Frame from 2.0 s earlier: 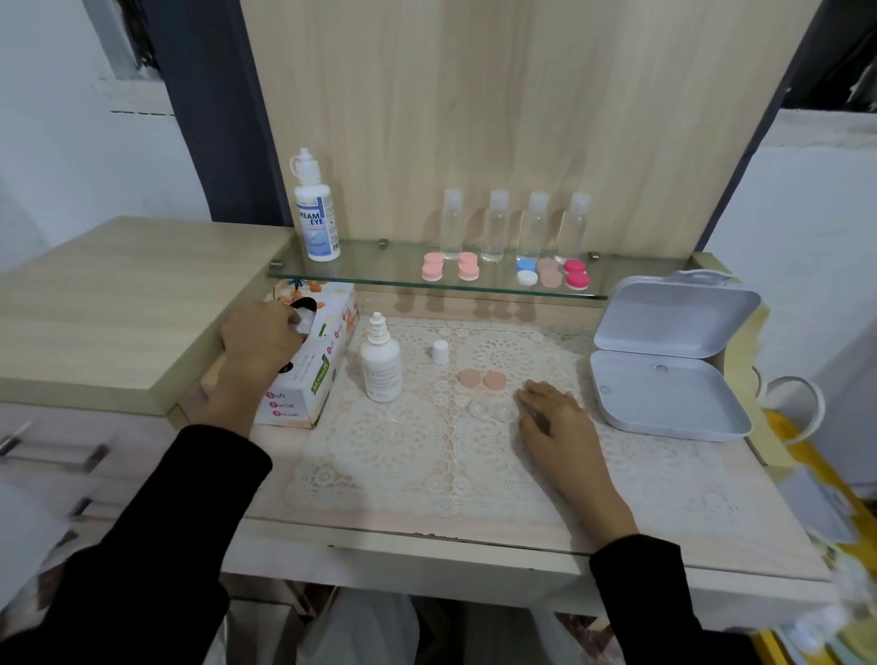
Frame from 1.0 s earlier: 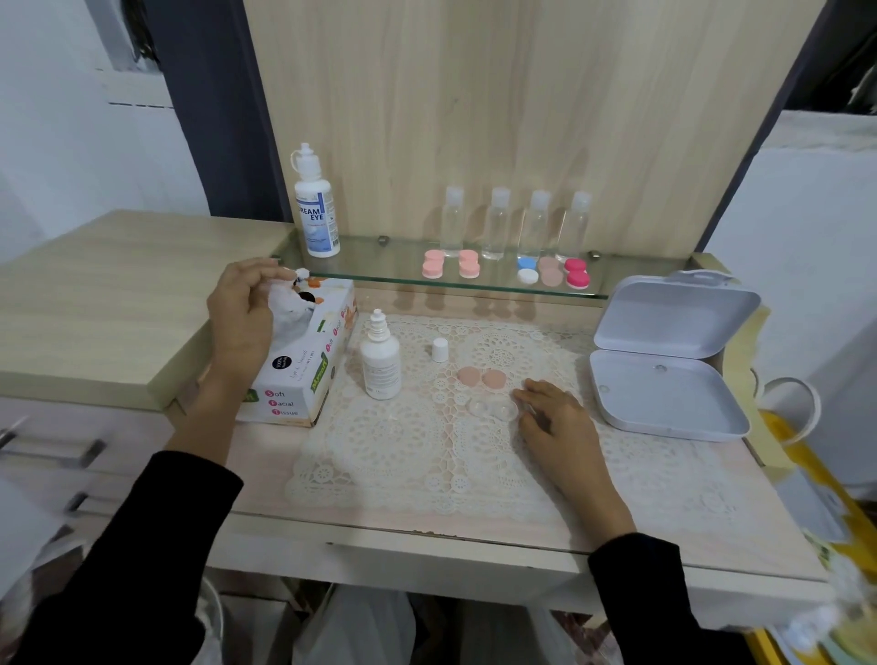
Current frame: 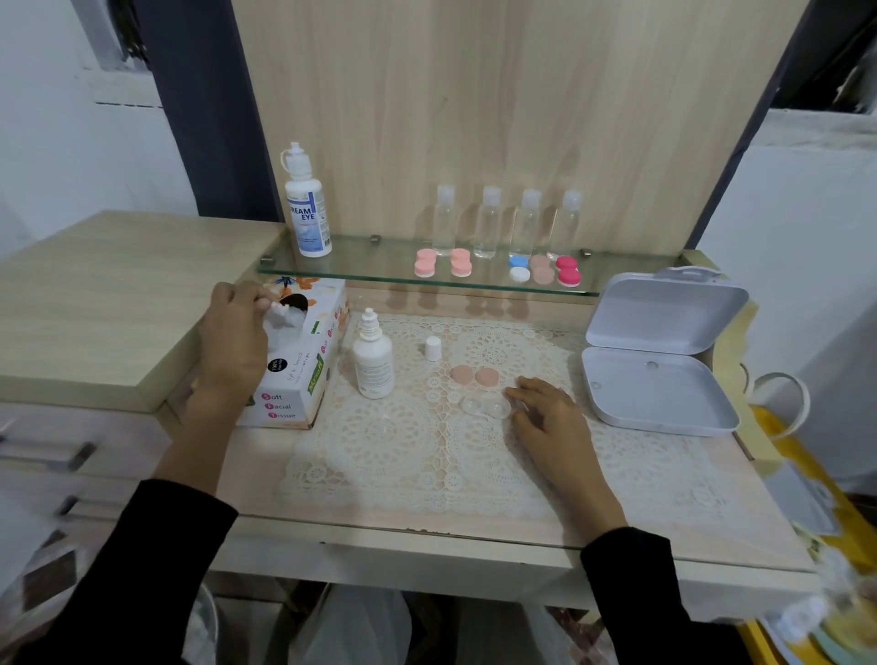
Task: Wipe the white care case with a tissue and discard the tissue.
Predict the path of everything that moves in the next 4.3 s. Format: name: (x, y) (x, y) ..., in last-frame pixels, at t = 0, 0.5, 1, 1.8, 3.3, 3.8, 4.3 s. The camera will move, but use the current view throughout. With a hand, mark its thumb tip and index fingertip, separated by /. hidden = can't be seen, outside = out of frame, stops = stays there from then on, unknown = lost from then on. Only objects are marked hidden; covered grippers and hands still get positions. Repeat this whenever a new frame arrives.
white tissue: (281, 317) (280, 309) (374, 377) (445, 386) (485, 399) stops
left hand: (257, 300)/(264, 300) (279, 275)/(266, 275) (369, 355)/(386, 344) (435, 382)/(460, 351) (470, 402)/(477, 387) (476, 405)/(475, 403) (477, 415)/(469, 402)
right hand: (519, 412)/(505, 388) (518, 410)/(505, 388) (516, 400)/(501, 394) (487, 416)/(488, 394) stops

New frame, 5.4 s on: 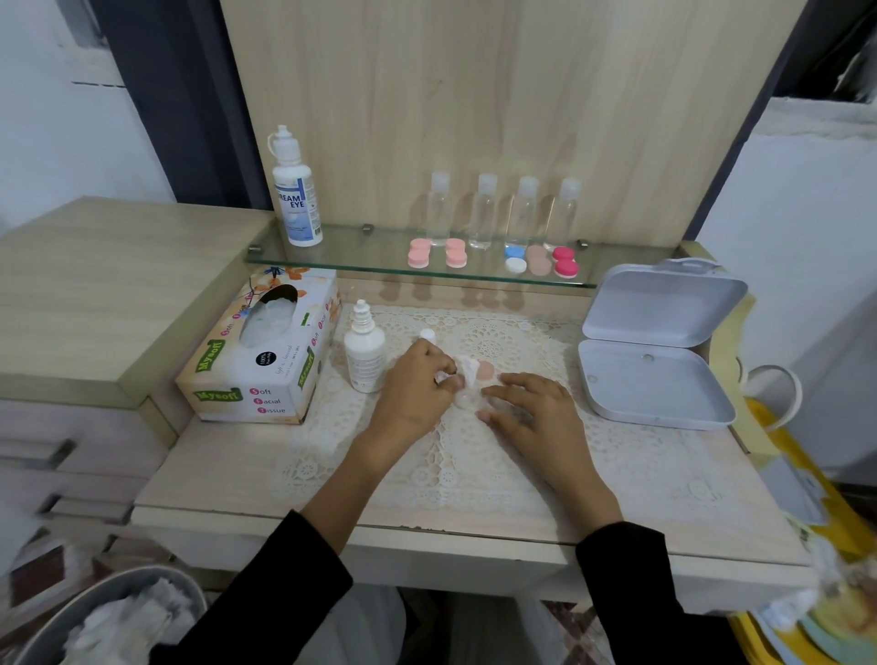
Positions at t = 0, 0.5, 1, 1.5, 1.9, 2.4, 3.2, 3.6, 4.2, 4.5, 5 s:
white tissue: (463, 370) (481, 396) (478, 394) (445, 373) (464, 374) (480, 394) (484, 406) (489, 407) (492, 399) (492, 395) (496, 403)
translucent white contact lens case: (477, 400) (476, 401) (475, 401) (474, 402) (472, 403) (467, 403) stops
left hand: (459, 377)/(455, 373) (476, 390)/(473, 384) (477, 391)/(473, 379) (452, 390)/(442, 389) (452, 383)/(452, 365) (469, 399)/(464, 366) (472, 408)/(466, 388) stops
right hand: (483, 408)/(483, 389) (486, 406)/(484, 393) (485, 405)/(482, 394) (484, 407)/(482, 389) (471, 410)/(482, 368) (485, 395)/(487, 387) (483, 417)/(488, 410) (479, 412)/(483, 405) (487, 406)/(492, 415) (487, 401)/(485, 389) (487, 407)/(491, 411)

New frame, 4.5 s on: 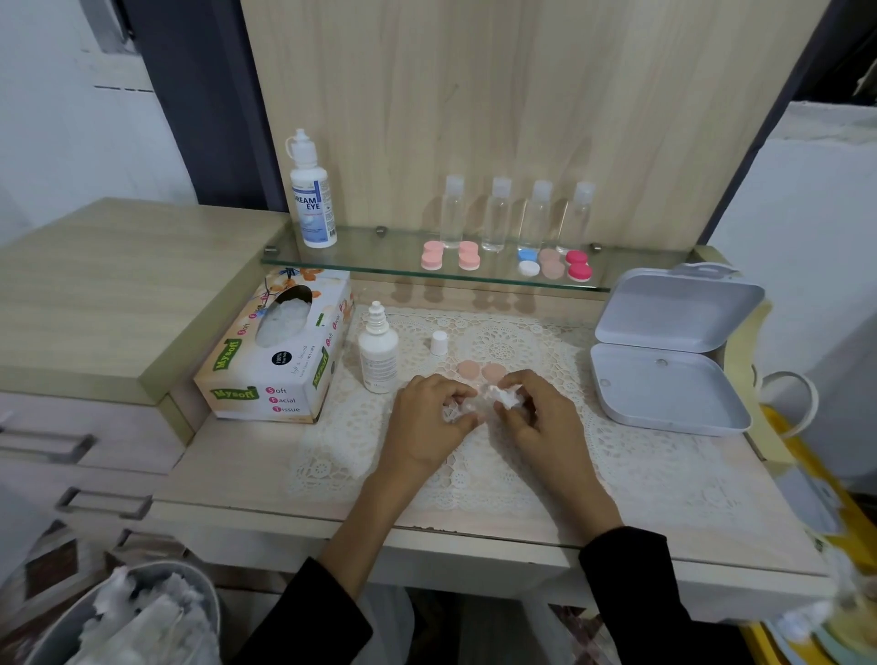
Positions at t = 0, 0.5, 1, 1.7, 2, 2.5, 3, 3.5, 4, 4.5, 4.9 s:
white tissue: (504, 398) (508, 406) (513, 388) (500, 404) (505, 404) (517, 390) (476, 419) (493, 405) (496, 411) (481, 414) (502, 403)
left hand: (486, 413)/(476, 390) (486, 413)/(476, 391) (478, 409)/(482, 402) (482, 413)/(479, 407) (486, 415)/(480, 411) (474, 392)/(482, 386) (463, 392)/(477, 382) (461, 393)/(475, 381) (451, 385)/(463, 372) stops
right hand: (499, 403)/(497, 392) (499, 409)/(503, 414) (510, 393)/(524, 407) (495, 407)/(498, 401) (500, 408)/(501, 402) (510, 388)/(507, 384) (479, 412)/(477, 407) (498, 402)/(496, 394) (493, 407)/(494, 397) (477, 412)/(484, 401) (507, 402)/(501, 392)

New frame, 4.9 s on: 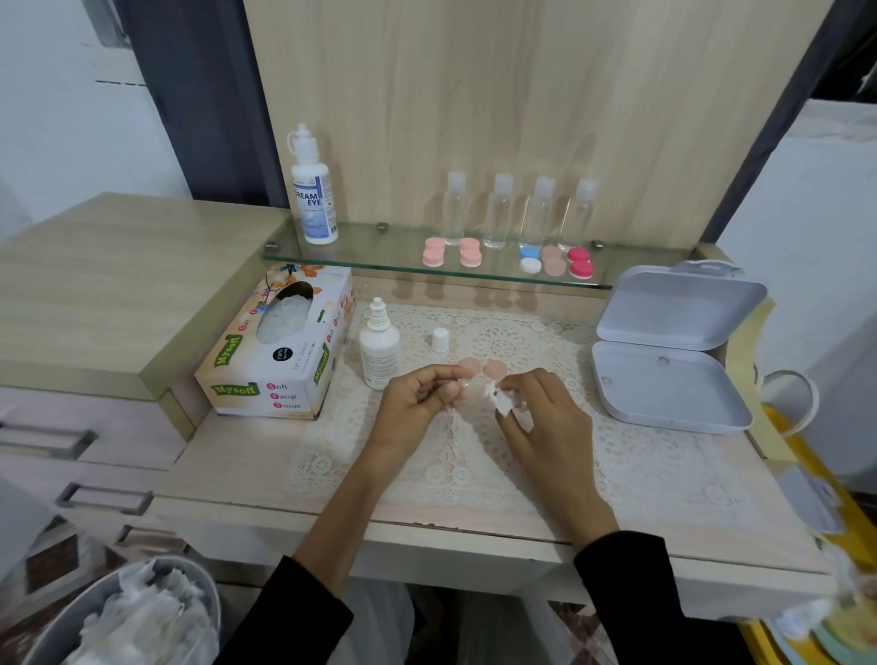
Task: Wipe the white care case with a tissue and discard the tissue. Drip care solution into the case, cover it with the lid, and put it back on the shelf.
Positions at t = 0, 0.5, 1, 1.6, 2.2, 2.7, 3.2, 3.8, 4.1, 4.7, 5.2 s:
white tissue: (503, 400) (517, 402) (515, 399) (509, 394) (394, 437) (168, 517) hidden hidden hidden hidden hidden
translucent white contact lens case: (476, 391) (476, 389) (480, 387) (472, 394) (373, 413) (110, 473) outside (11, 524) (141, 475) (412, 420) (488, 403)
left hand: (456, 387)/(467, 372) (454, 385)/(464, 370) (470, 394)/(477, 367) (463, 400)/(481, 384) (361, 409)/(380, 400) (99, 464)/(118, 448) outside (16, 511)/(34, 490) (125, 468)/(139, 450) (406, 418)/(419, 404) (496, 403)/(479, 370)
right hand: (509, 399)/(503, 389) (512, 399)/(514, 386) (509, 393)/(506, 385) (500, 393)/(502, 391) (387, 436)/(383, 427) (160, 521)/(152, 511) outside (48, 577)/(17, 542) (161, 502)/(135, 480) (436, 424)/(418, 416) (522, 408)/(505, 395)

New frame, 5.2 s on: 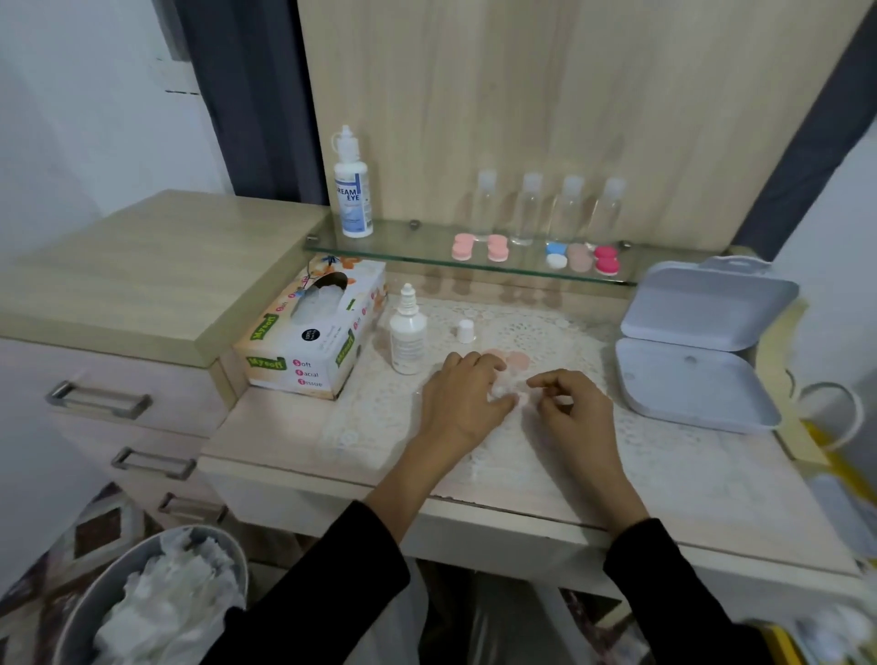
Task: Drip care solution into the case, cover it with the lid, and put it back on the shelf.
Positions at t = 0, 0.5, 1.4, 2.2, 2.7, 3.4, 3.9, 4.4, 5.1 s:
small white dropper bottle: (408, 335) (408, 335) (422, 337) (449, 370) (451, 366) (453, 367) (452, 366) (450, 367) (481, 369)
left hand: (519, 391)/(503, 360) (485, 387)/(495, 362) (441, 356)/(427, 315) (446, 381)/(463, 341) (434, 375)/(461, 338) (442, 367)/(460, 344) (443, 366)/(458, 346) (440, 374)/(457, 342) (471, 371)/(490, 341)
right hand: (544, 396)/(527, 383) (517, 393)/(513, 370) (511, 392)/(517, 369) stops

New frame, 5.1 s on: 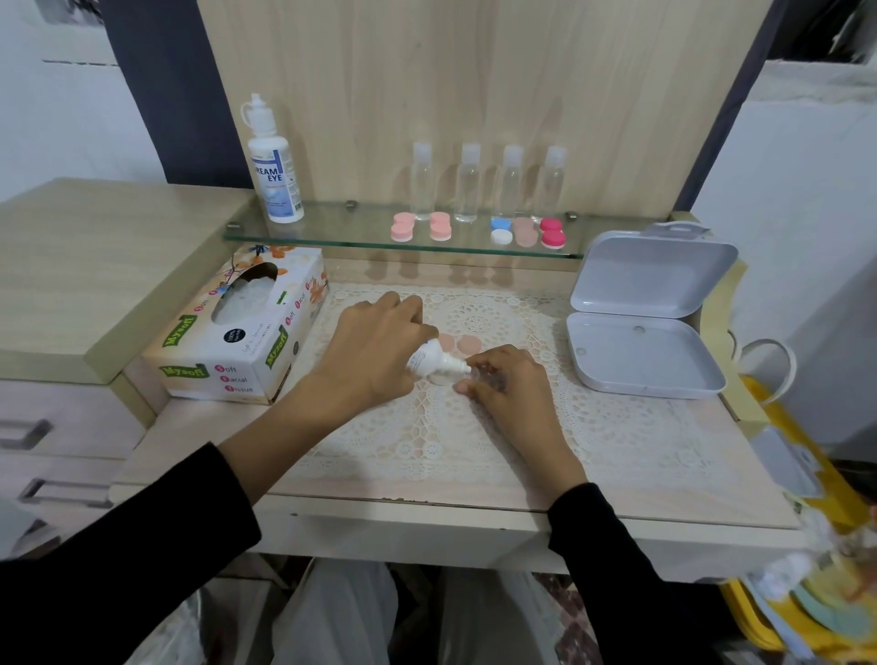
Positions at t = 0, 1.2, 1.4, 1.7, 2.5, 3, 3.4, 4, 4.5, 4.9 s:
small white dropper bottle: (428, 358) (432, 355) (431, 356) (422, 358) (348, 320) stops
round peach lens case lid: (445, 341) (445, 341) (445, 341) (445, 341) (445, 341) (445, 341) (445, 346) (437, 366) stops
left hand: (417, 361)/(436, 327) (400, 354)/(416, 345) (401, 351)/(417, 343) (409, 361)/(422, 334) (378, 333)/(340, 300) (365, 353)/(342, 311) (419, 361)/(456, 336) (432, 366)/(454, 347) stops

